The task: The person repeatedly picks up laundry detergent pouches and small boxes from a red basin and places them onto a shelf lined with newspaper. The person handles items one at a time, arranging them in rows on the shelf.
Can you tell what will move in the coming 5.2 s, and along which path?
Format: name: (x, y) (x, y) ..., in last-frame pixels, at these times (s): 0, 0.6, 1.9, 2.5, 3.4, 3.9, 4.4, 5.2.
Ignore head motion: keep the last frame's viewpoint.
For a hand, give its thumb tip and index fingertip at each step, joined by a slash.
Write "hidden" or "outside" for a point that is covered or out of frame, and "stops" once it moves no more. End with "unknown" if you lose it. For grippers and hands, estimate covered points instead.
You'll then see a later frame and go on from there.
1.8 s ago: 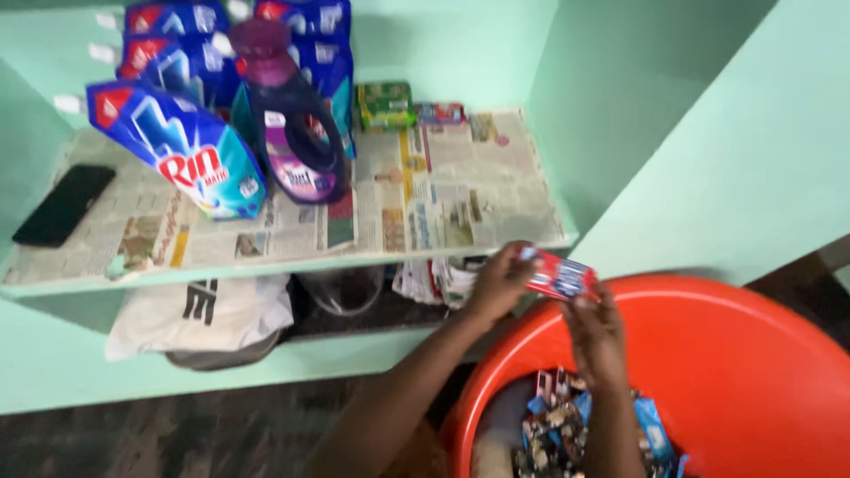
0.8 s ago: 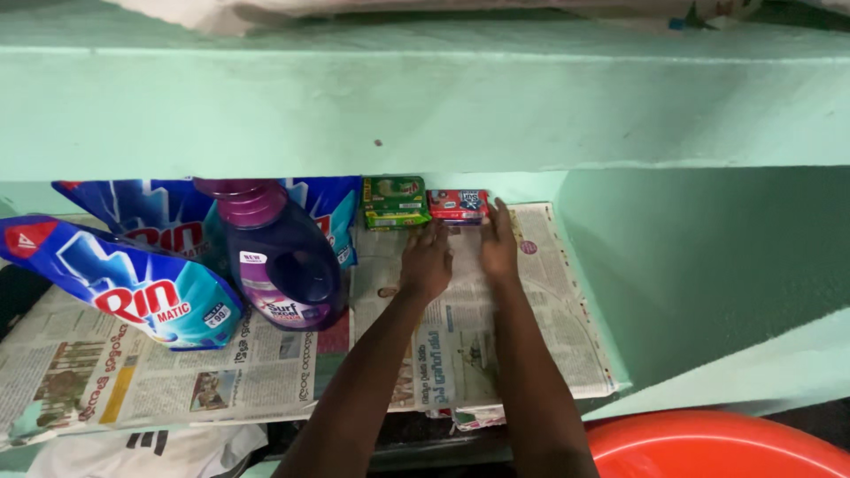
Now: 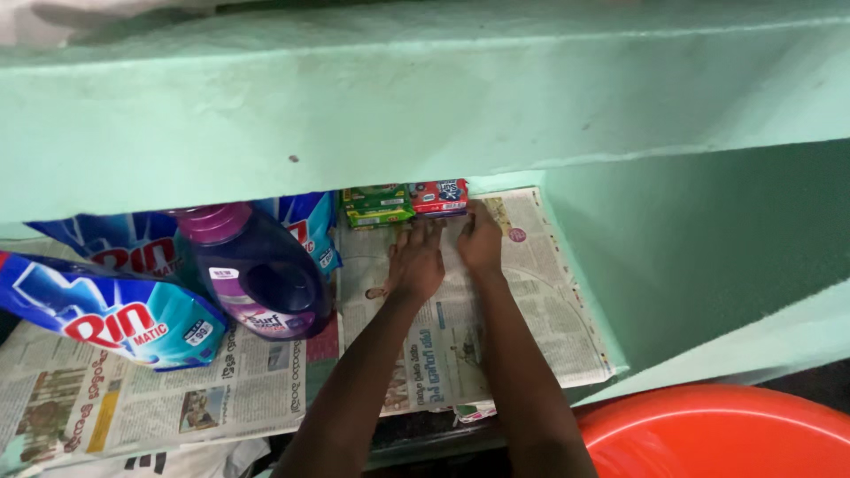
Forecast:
red Surf Excel soap bar: (440, 197) (439, 175) stops
red Surf Excel soap bar: hidden hidden outside outside (570, 404) (475, 268) (438, 161) (437, 160)
left hand: (436, 252)/(438, 220) (471, 263)/(484, 244) outside outside (544, 392)/(536, 368) (459, 284)/(448, 256) (429, 218)/(435, 186) (420, 211)/(428, 185)
right hand: (474, 221)/(469, 203) (514, 291)/(537, 257) outside outside (624, 445)/(616, 419) (505, 283)/(500, 269) (459, 165)/(466, 165) (468, 191)/(469, 161)

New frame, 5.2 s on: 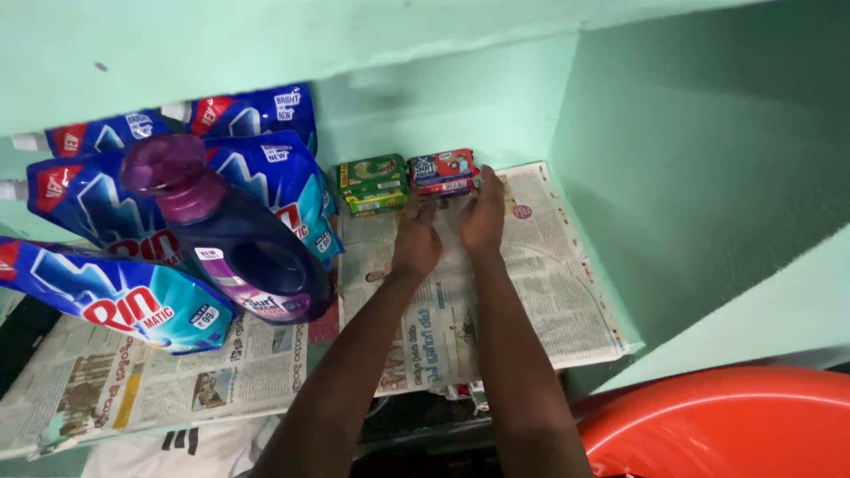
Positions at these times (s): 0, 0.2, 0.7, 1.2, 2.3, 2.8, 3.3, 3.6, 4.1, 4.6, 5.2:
red Surf Excel soap bar: hidden hidden hidden hidden outside outside outside outside outside (589, 376) (456, 154)
left hand: (426, 227)/(432, 196) (427, 231)/(433, 196) (429, 231)/(440, 199) (716, 461)/(742, 456) outside outside outside outside outside (562, 354)/(553, 320) (430, 202)/(414, 159)
right hand: (478, 201)/(476, 167) (476, 206)/(473, 166) (483, 219)/(488, 178) outside outside outside outside outside outside (644, 391)/(632, 355) (479, 161)/(494, 155)

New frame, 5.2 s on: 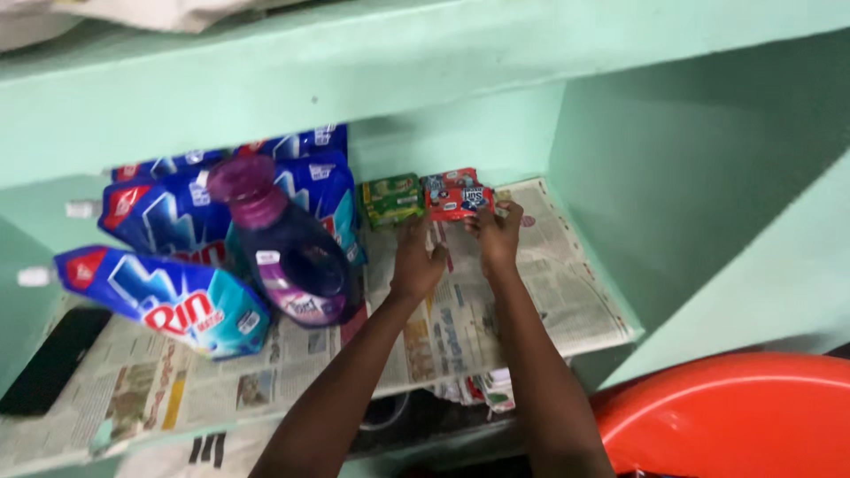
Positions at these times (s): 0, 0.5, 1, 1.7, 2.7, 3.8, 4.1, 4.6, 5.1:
red Surf Excel soap bar: (461, 200) (437, 178) (446, 173) stops
red Surf Excel soap bar: hidden hidden hidden hidden (635, 455) outside outside (630, 404) (496, 218)
left hand: (441, 244)/(428, 206) (430, 244)/(434, 206) (433, 241)/(433, 214) (587, 329)/(601, 314) (631, 462)/(627, 443) outside outside (577, 380)/(560, 327) (469, 255)/(448, 213)
right hand: (483, 207)/(496, 201) (470, 208)/(475, 183) (464, 216)/(468, 188) (591, 350)/(591, 326) outside outside outside (654, 429)/(680, 386) (513, 229)/(528, 213)

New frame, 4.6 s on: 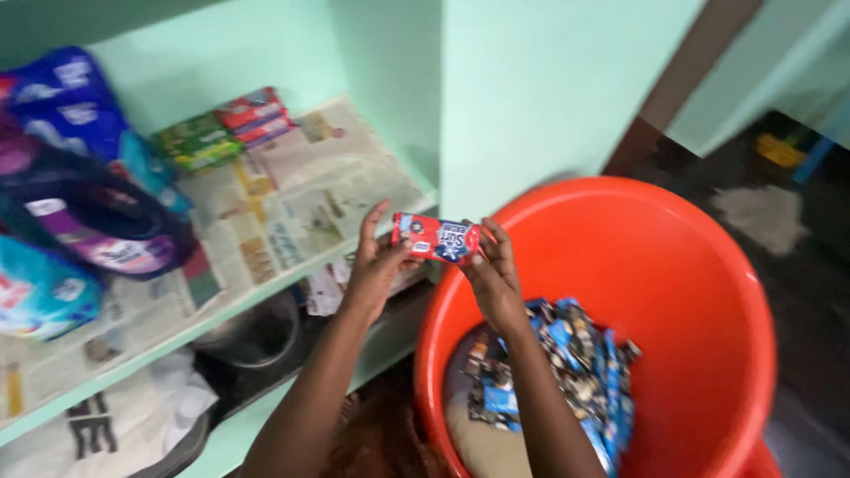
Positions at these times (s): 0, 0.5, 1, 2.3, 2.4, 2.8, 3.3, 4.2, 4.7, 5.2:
red Surf Excel soap bar: (436, 238) (309, 130) (233, 78) (244, 80) (247, 85) (251, 88) stops
red Surf Excel soap bar: hidden hidden hidden hidden hidden hidden hidden (544, 293) (544, 303) (587, 284)
left hand: (410, 243)/(391, 208) (303, 176)/(270, 142) (238, 100)/(239, 94) (271, 133)/(250, 103) (272, 133)/(253, 103) (263, 139)/(258, 106) (374, 177)/(380, 163) (559, 339)/(563, 335) (543, 317)/(533, 303) (578, 285)/(568, 283)
right hand: (474, 257)/(487, 218) (338, 140)/(350, 122) (257, 108)/(267, 89) (272, 135)/(285, 86) (272, 134)/(286, 83) (281, 142)/(292, 91) (381, 218)/(376, 196) (589, 402)/(597, 392) (552, 325)/(551, 318) (573, 315)/(588, 305)

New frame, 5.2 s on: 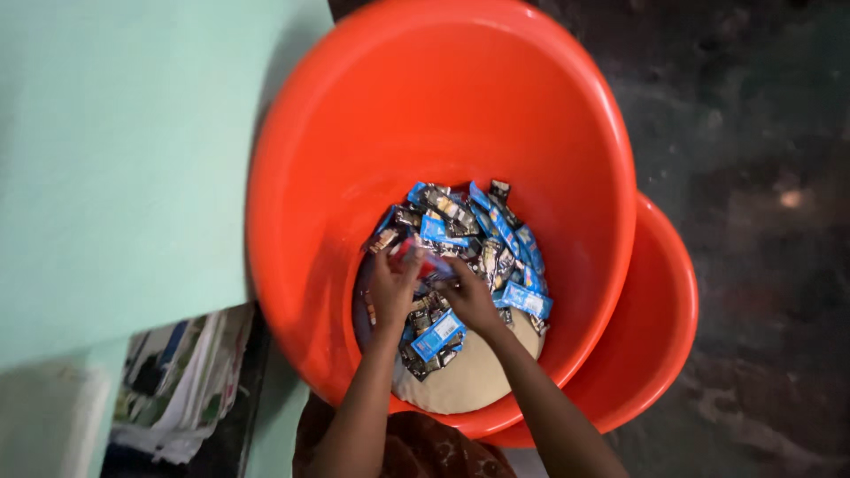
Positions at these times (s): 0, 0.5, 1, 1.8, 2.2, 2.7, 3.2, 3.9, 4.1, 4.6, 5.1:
red Surf Excel soap bar: (422, 260) (302, 387) outside outside outside outside stops
red Surf Excel soap bar: hidden hidden hidden hidden hidden hidden hidden (416, 239) (416, 239) (439, 245) (440, 255)
left hand: (415, 252)/(406, 249) (288, 411)/(283, 397) outside outside outside outside (244, 367)/(235, 348) (423, 270)/(418, 257) (406, 259)/(395, 251) (445, 252)/(438, 255) (444, 262)/(429, 265)
right hand: (437, 282)/(441, 255) (360, 325)/(349, 298) outside outside outside outside (335, 316)/(326, 307) (497, 291)/(493, 284) (491, 284)/(490, 276) (461, 272)/(456, 263) (450, 290)/(454, 255)

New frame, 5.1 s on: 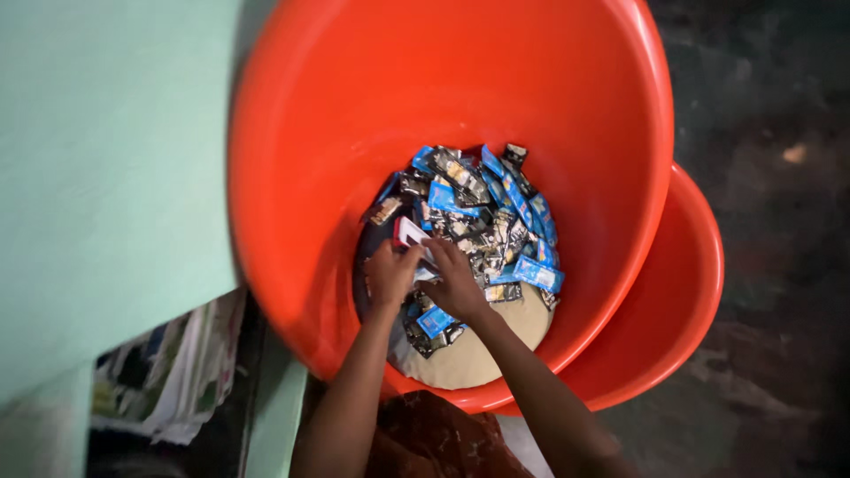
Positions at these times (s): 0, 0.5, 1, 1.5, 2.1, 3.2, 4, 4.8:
red Surf Excel soap bar: (414, 242) (376, 303) outside outside outside outside hidden hidden
left hand: (419, 249)/(404, 251) (351, 336)/(333, 310) outside outside outside outside (359, 280)/(347, 271) (403, 208)/(388, 178)
right hand: (427, 280)/(429, 241) (401, 318)/(383, 287) (194, 459)/(176, 435) outside outside (39, 465)/outside (430, 296)/(422, 281) (407, 197)/(423, 166)

